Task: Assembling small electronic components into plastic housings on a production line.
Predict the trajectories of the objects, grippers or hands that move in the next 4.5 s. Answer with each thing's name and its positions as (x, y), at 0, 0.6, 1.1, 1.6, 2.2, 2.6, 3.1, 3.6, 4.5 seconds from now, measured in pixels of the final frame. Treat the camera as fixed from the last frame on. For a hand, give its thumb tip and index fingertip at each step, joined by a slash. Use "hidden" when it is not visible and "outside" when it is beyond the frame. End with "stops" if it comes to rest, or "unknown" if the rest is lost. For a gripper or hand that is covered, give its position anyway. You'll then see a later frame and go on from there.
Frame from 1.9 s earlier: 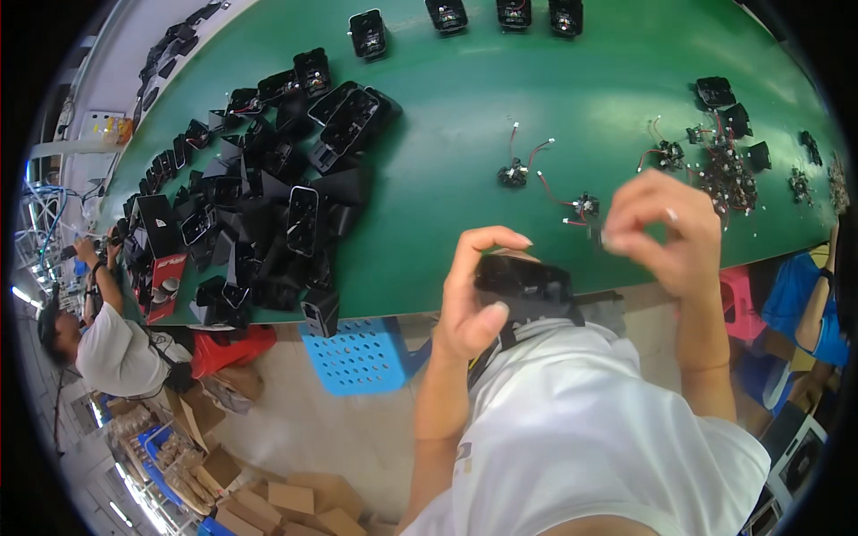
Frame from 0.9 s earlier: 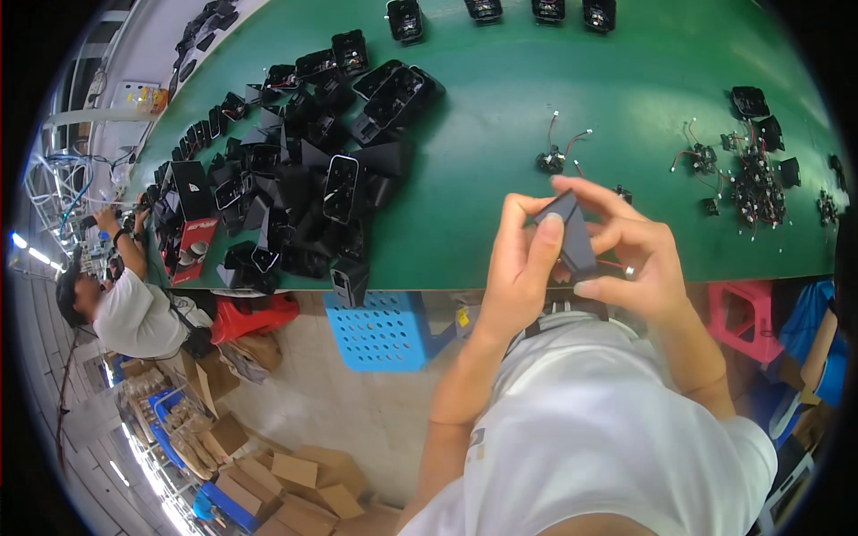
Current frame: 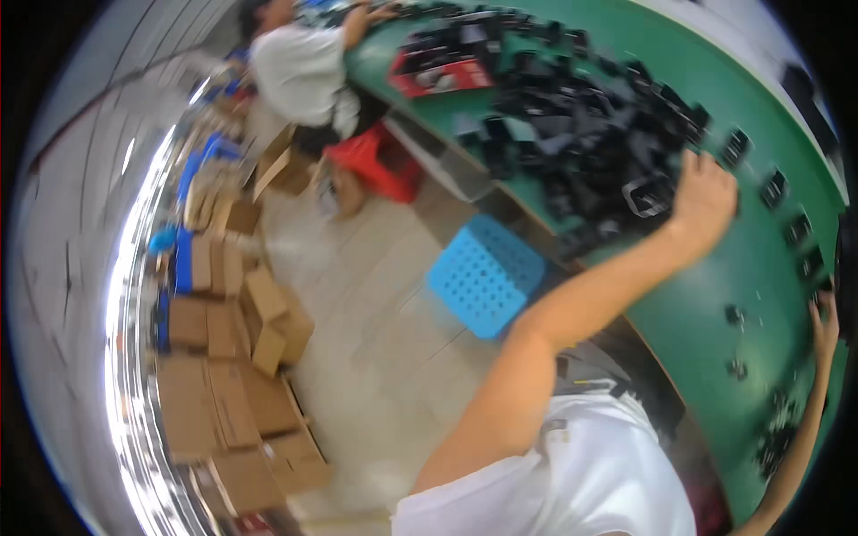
black plastic housing: (821, 292) (818, 271) stops
black plastic housing: (472, 229) (513, 293) (491, 284) (533, 271) (555, 266) (557, 259) (562, 260) (590, 155) (829, 302)
black plastic housing: hidden (397, 119) (397, 119) (397, 119) (397, 119) (397, 119) (397, 119) (397, 119) (466, 226)
small wired circuit board: (736, 368) (736, 368) (565, 231) (578, 259) (563, 287) (555, 275) hidden hidden hidden
left hand: (721, 193)/(718, 182) (526, 305)/(494, 252) (505, 304)/(456, 251) (526, 297)/(504, 222) (536, 291)/(548, 216) (541, 284)/(558, 212) (557, 276)/(541, 189) (518, 163)/(454, 104) (495, 230)/(441, 179)
right hand: (818, 305)/(824, 291) (644, 199)/(638, 174) (570, 248)/(574, 234) (587, 275)/(594, 253) (579, 288)/(587, 282) (574, 274)/(580, 269) (577, 313)/(579, 269) (600, 206)/(609, 164) (563, 228)/(571, 203)

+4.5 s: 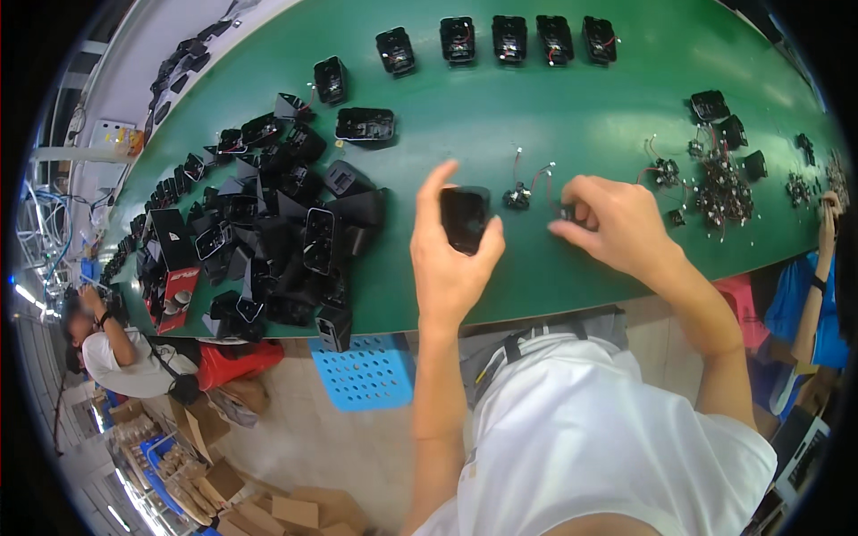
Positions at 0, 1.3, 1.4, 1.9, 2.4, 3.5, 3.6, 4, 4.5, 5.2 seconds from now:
black plastic housing: (465, 218) (721, 420) (724, 433) (740, 408) (744, 381) (784, 393) (800, 373) hidden hidden hidden
black plastic housing: hidden hidden hidden hidden hidden hidden hidden hidden (734, 320) (728, 347)
small wired circuit board: (566, 213) (744, 425) (751, 425) (760, 416) (751, 416) hidden hidden hidden hidden hidden
small wired circuit board: (516, 198) (516, 198) (516, 198) (516, 198) (516, 198) (516, 198) (516, 198) (516, 198) (516, 198) (772, 385)
left hand: (498, 225)/(446, 174) (723, 446)/(738, 419) (744, 427)/(735, 436) (748, 427)/(755, 407) (737, 351)/(746, 341) (782, 361)/(792, 338) (799, 376)/(799, 332) (722, 245)/(720, 200) (728, 342)/(755, 301) (720, 368)/(750, 332)
right hand: (567, 225)/(575, 200) (749, 435)/(752, 433) (756, 434)/(759, 432) (761, 428)/(765, 423) (747, 429)/(756, 422) (732, 418)/(755, 402) (763, 400)/(784, 382) unknown

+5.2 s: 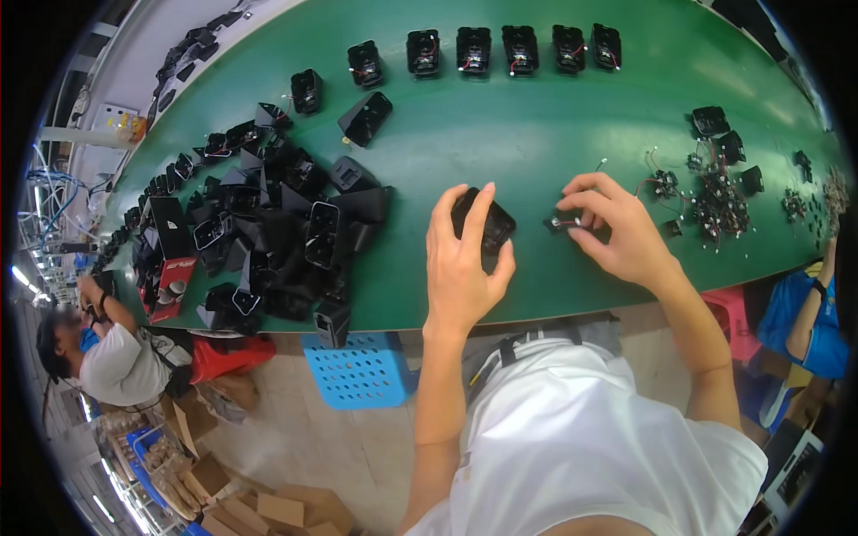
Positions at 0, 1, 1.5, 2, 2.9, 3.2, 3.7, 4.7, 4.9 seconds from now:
black plastic housing: (484, 222) (508, 269) (516, 280) (557, 300) (553, 289) (562, 275) (623, 54) (600, 54) (600, 54)
black plastic housing: (366, 118) (366, 118) (366, 118) (366, 118) (366, 118) (366, 118) (365, 107) (514, 243) (516, 246)
small wired circuit board: (559, 222) (535, 280) (530, 291) hidden hidden hidden hidden hidden hidden
small wired circuit board: hidden (588, 197) (588, 197) (588, 197) (588, 197) (588, 197) (588, 197) (564, 215) (569, 218)
left hand: (500, 243)/(491, 188) (529, 294)/(492, 217) (542, 318)/(502, 228) (599, 316)/(564, 255) (572, 312)/(557, 251) (571, 293)/(558, 227) (403, 132)/(370, 99) (524, 259)/(501, 206) (528, 264)/(507, 209)
right hand: (578, 230)/(568, 211) (554, 273)/(548, 263) (547, 293)/(547, 285) (567, 318)/(565, 309) (596, 278)/(549, 278) (605, 269)/(563, 256) (619, 76)/(624, 65) (577, 229)/(573, 212) (578, 221)/(576, 212)

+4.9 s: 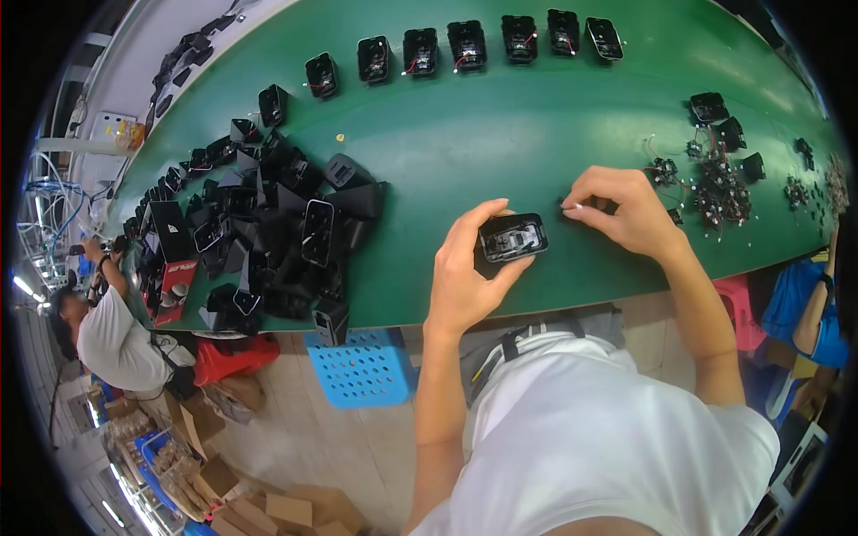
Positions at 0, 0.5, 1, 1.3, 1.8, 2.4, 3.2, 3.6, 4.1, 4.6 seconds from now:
black plastic housing: (512, 239) (529, 254) (524, 272) (526, 272) (552, 256) (542, 250) (607, 35) (579, 37) stops
black plastic housing: (318, 232) (318, 232) (318, 232) (318, 232) (318, 232) (318, 232) (330, 227) (336, 224) (417, 262) (449, 276)
small wired circuit board: (566, 209) (562, 254) (543, 269) (535, 286) hidden hidden hidden hidden hidden hidden
left hand: (526, 257)/(502, 201) (539, 275)/(527, 221) (544, 303)/(524, 216) (531, 300)/(526, 215) (536, 239)/(536, 210) (520, 215)/(505, 183) (371, 221)/(334, 189) (360, 236)/(350, 200) (446, 240)/(413, 235) (459, 273)/(433, 262)
right hand: (577, 212)/(573, 203) (563, 249)/(584, 243) (545, 266)/(573, 264) (557, 314)/(553, 283) (603, 266)/(559, 251) (601, 261)/(577, 231) (613, 61)/(609, 40) (672, 175)/(667, 137) (641, 197)/(647, 169) (645, 206)/(643, 189)

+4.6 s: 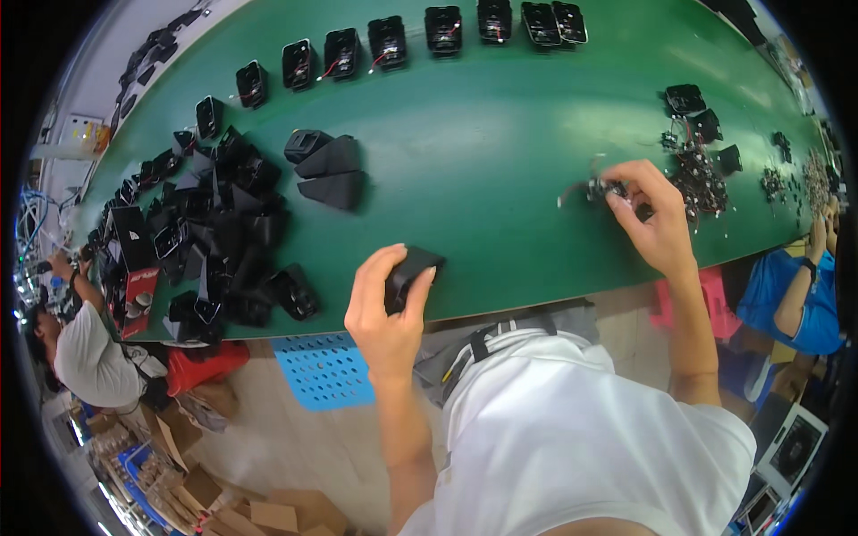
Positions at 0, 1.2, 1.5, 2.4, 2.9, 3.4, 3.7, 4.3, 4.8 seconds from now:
black plastic housing: (412, 275) (526, 224) (476, 254) (469, 267) (471, 267) (484, 267) (489, 267) (463, 270) (487, 282)
small wired circuit board: (610, 190) (542, 177) (539, 210) (505, 191) (513, 264) (490, 289) (490, 292) (503, 280) (496, 301)
small wired circuit board: (599, 192) (551, 192) (535, 193) stops
left hand: (423, 270)/(394, 260) (486, 212)/(518, 176) (450, 264)/(466, 196) (449, 289)/(450, 219) (456, 306)/(457, 213) (452, 286)/(472, 224) (459, 284)/(477, 223) (508, 307)/(433, 231) (450, 313)/(487, 230)
right hand: (620, 197)/(617, 180) (562, 186)/(556, 170) (556, 189)/(553, 163) (506, 193)/(495, 180) (536, 269)/(525, 259) (519, 287)/(512, 293) (520, 287)/(511, 289) (517, 281)/(523, 261) (511, 298)/(508, 287)

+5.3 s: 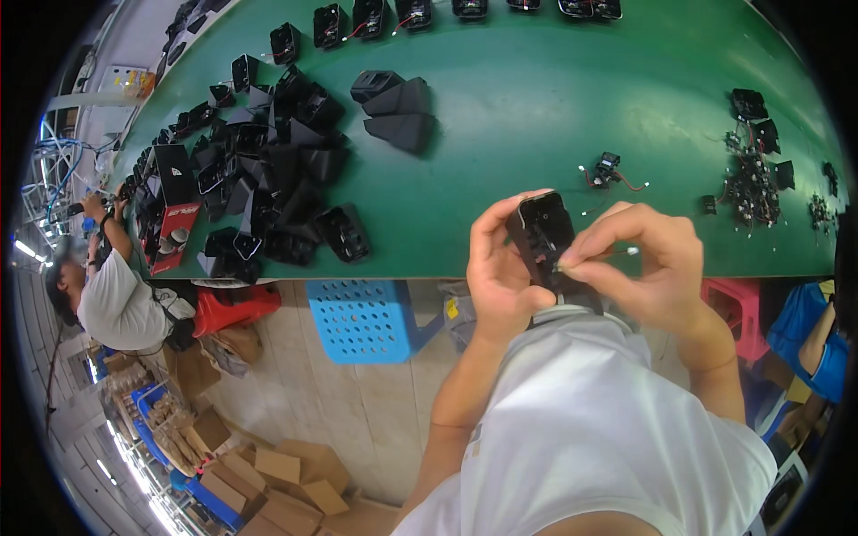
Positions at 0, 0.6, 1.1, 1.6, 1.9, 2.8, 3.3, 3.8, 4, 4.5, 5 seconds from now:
black plastic housing: (544, 240) (553, 240) (583, 245) (678, 82) (639, 13) (627, 6) stops
black plastic housing: (401, 131) (401, 131) (401, 131) (401, 131) (401, 131) (470, 182) (548, 197) (577, 237) (569, 250) (561, 261) (555, 268)
small wired circuit board: (609, 162) (609, 162) (609, 162) (609, 162) (609, 162) (628, 165) (630, 195) (629, 201) (652, 200) (609, 255) (578, 282)
left hand: (556, 306)/(507, 192) (578, 327)/(536, 197) (620, 327)/(572, 183) (454, 176)/(404, 132) (442, 142)/(398, 98) (466, 187)/(452, 145) (570, 235)/(539, 153) (584, 266)/(559, 203) (570, 294)/(559, 209) (551, 300)/(547, 199) (536, 296)/(559, 206)
right hand: (578, 265)/(593, 249) (577, 269)/(577, 250) (592, 307)/(590, 256) (672, 140)/(679, 97) (635, 34)/(636, 15) (627, 163)/(628, 152) (638, 200)/(623, 172) (630, 222)/(638, 208) (646, 211)/(657, 196) (613, 261)/(614, 252) (598, 288)/(594, 284)

